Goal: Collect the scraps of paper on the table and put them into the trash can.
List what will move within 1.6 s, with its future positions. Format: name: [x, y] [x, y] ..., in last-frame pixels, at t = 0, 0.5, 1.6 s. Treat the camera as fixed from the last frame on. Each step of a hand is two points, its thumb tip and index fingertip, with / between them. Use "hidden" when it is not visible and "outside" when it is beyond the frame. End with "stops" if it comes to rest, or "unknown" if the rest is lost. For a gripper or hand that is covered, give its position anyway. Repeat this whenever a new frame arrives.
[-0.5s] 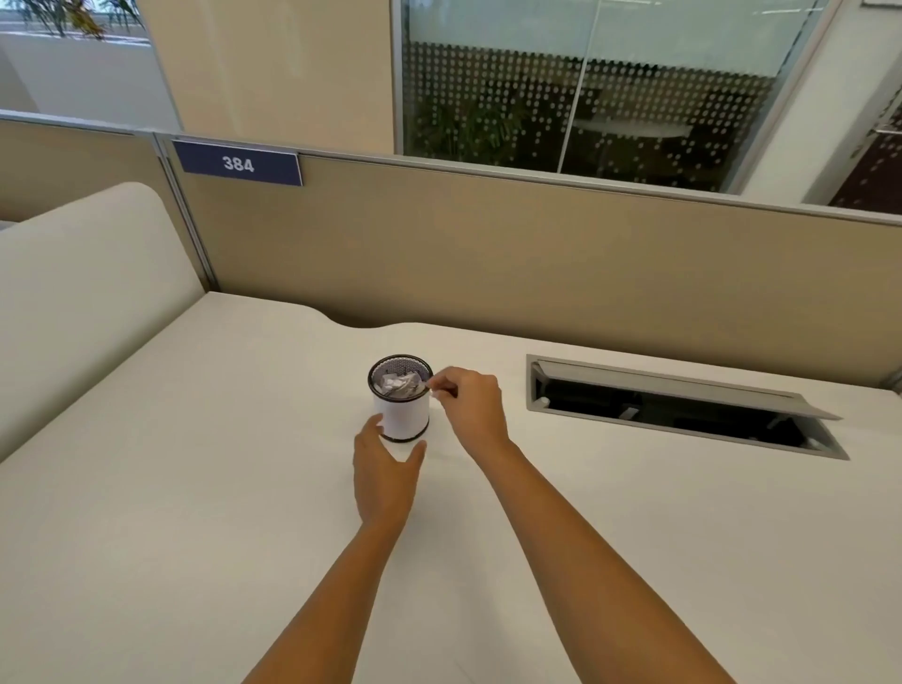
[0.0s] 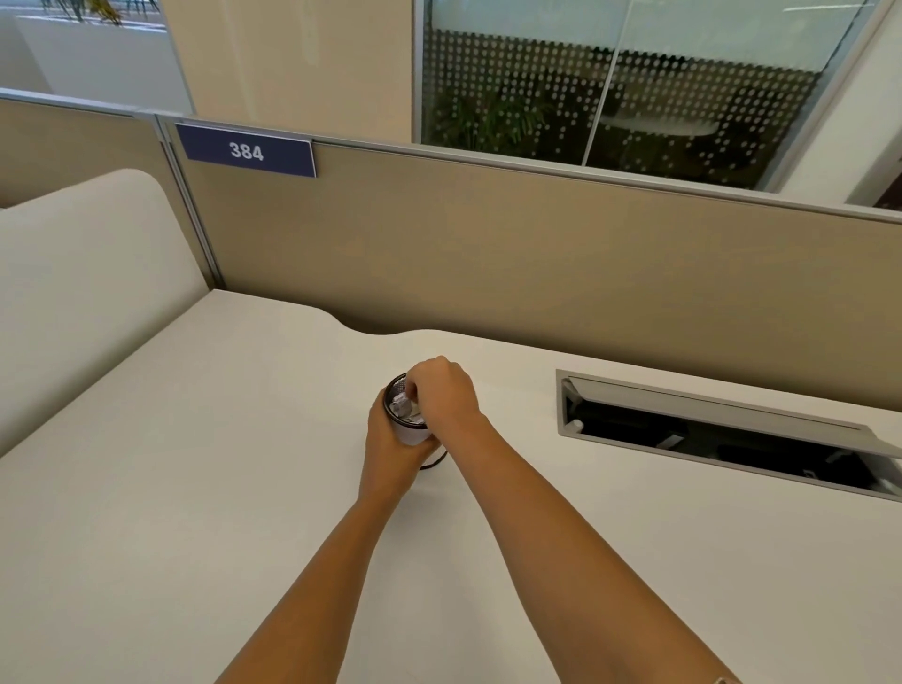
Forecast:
right hand: [414, 397]/[415, 388] [417, 405]/[410, 400] [445, 423]/[436, 413]

